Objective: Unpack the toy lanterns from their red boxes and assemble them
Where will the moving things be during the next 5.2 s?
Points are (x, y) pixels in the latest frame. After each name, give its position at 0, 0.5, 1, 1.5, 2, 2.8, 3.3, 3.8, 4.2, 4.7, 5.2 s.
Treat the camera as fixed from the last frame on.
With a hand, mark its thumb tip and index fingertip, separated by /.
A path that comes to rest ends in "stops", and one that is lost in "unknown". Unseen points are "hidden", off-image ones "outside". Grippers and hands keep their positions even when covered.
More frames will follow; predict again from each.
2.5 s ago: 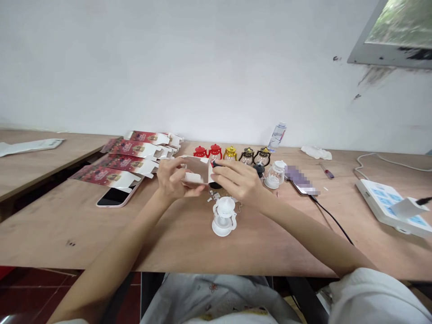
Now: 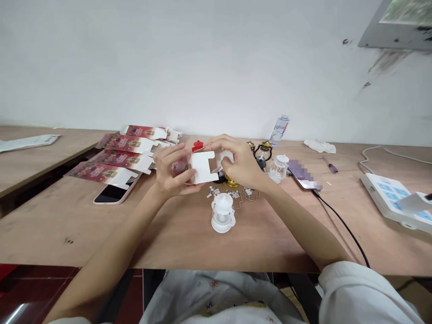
red cardboard lantern box: (199, 166) (196, 163) (197, 159) (196, 163) (200, 165) (200, 166) (200, 167) (193, 157) (186, 148) (191, 159) (208, 171)
white toy lantern: (223, 213) (223, 213) (223, 213) (223, 213) (223, 213) (223, 213) (223, 213) (223, 213) (223, 213) (223, 213) (225, 142)
left hand: (206, 182)/(194, 173) (205, 178)/(201, 164) (204, 173)/(202, 171) (203, 173)/(199, 166) (202, 173)/(200, 157) (202, 173)/(203, 159) (199, 176)/(196, 169) (180, 164)/(171, 135) (187, 153)/(166, 126) (197, 163)/(174, 139) (211, 184)/(194, 154)
right hand: (226, 161)/(204, 155) (210, 170)/(197, 152) (215, 151)/(213, 146) (209, 163)/(209, 155) (207, 165)/(211, 155) (204, 167)/(208, 157) (204, 177)/(203, 145) (196, 176)/(196, 158) (205, 174)/(189, 174) (228, 216)/(215, 209) (239, 137)/(233, 126)

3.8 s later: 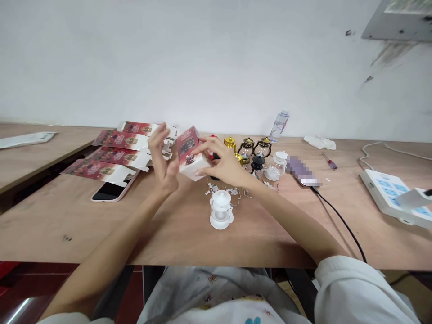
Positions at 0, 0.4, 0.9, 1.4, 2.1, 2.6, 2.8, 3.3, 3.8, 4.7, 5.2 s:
red cardboard lantern box: (190, 154) (183, 145) (189, 156) (206, 168) (215, 177) (213, 175) (213, 175) (213, 175) (217, 179) (216, 179) (217, 175)
white toy lantern: (221, 210) (221, 210) (221, 210) (223, 138) (228, 143) (223, 146) (222, 147) (218, 142) (227, 154) (220, 160) (218, 165)
left hand: (176, 161)/(167, 131) (185, 149)/(162, 122) (195, 160)/(171, 135) (210, 181)/(192, 151) (215, 188)/(204, 151) (214, 185)/(202, 148) (214, 185)/(201, 148) (215, 181)/(198, 144) (217, 189)/(205, 152) (218, 189)/(203, 155) (217, 190)/(202, 151)
right hand: (194, 173)/(194, 155) (202, 171)/(187, 171) (227, 212)/(213, 206) (237, 133)/(231, 122) (233, 131)/(237, 117) (232, 137)/(234, 126) (229, 137)/(230, 126) (224, 151)/(231, 130) (212, 147)/(228, 140) (211, 160)/(224, 159) (229, 156)/(227, 160)

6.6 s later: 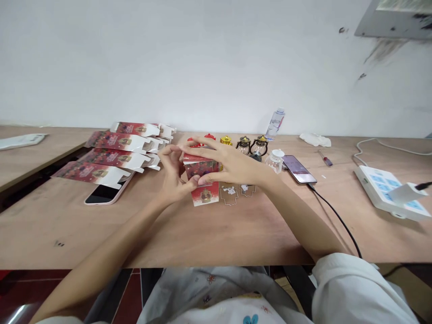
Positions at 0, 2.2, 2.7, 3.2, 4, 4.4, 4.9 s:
red cardboard lantern box: (203, 177) (200, 125) stops
black toy lantern: hidden (215, 166) (215, 166) (212, 168) (237, 197) (236, 194) (233, 187)
right hand: (200, 184)/(182, 151) (208, 122)/(207, 100) (218, 158)/(215, 147) (218, 159)/(210, 160) unknown

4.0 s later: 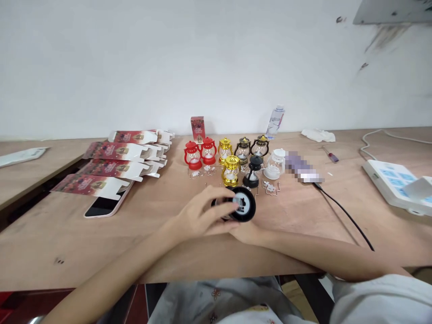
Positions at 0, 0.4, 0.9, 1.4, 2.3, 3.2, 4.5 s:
black toy lantern: (240, 204) (239, 198) (235, 192) (230, 198) (225, 201) (222, 200) (229, 191)
left hand: (234, 225)/(236, 208) (210, 187)/(213, 188) (211, 192)/(212, 193) (206, 182)/(206, 184) (205, 195)/(210, 196) (208, 193)/(207, 202) (209, 189)/(211, 187)

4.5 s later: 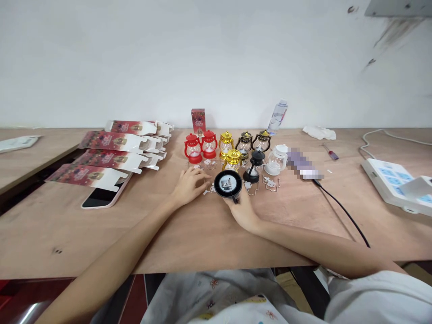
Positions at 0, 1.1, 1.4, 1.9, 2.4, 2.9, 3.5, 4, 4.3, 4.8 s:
black toy lantern: (228, 185) (215, 201) (221, 191) (221, 191) (221, 191) (220, 190) (220, 191) (220, 192) (222, 190) (222, 189)
left hand: (208, 182)/(210, 181) (196, 167)/(201, 167) (202, 175)/(197, 173) (207, 177)/(213, 177) (210, 180)/(212, 182) (211, 179)/(211, 181) (210, 180)/(212, 180) (209, 184)/(208, 186) (209, 188)/(211, 188) (216, 204)/(213, 193)
right hand: (222, 194)/(225, 182) (219, 205)/(215, 196) (218, 200)/(218, 187) stops

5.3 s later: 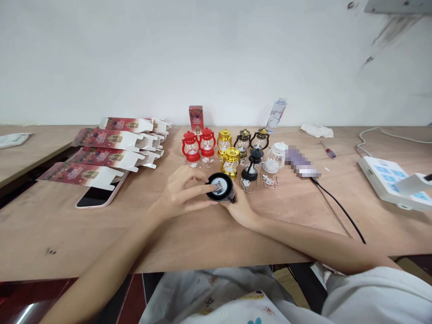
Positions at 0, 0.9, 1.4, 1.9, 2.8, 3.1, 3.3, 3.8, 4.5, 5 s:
black toy lantern: (221, 187) (220, 181) (204, 166) (193, 159) (209, 168) (215, 181) (213, 184) (215, 185) (215, 192) (214, 189)
left hand: (215, 200)/(217, 188) (211, 189)/(216, 176) (197, 167)/(200, 170) (188, 165)/(195, 166) (199, 164)/(192, 172) (207, 171)/(200, 175) (207, 170)/(203, 175) (205, 172)/(207, 173) (201, 190)/(199, 180) (205, 181)/(202, 179)
right hand: (215, 198)/(217, 183) (218, 196)/(221, 183) (224, 187)/(221, 181) (221, 190)/(220, 183) (236, 173)/(222, 179) (230, 178)/(220, 177) (221, 192)/(218, 180) (225, 202)/(219, 181) (228, 210)/(218, 186) (215, 211)/(217, 184)

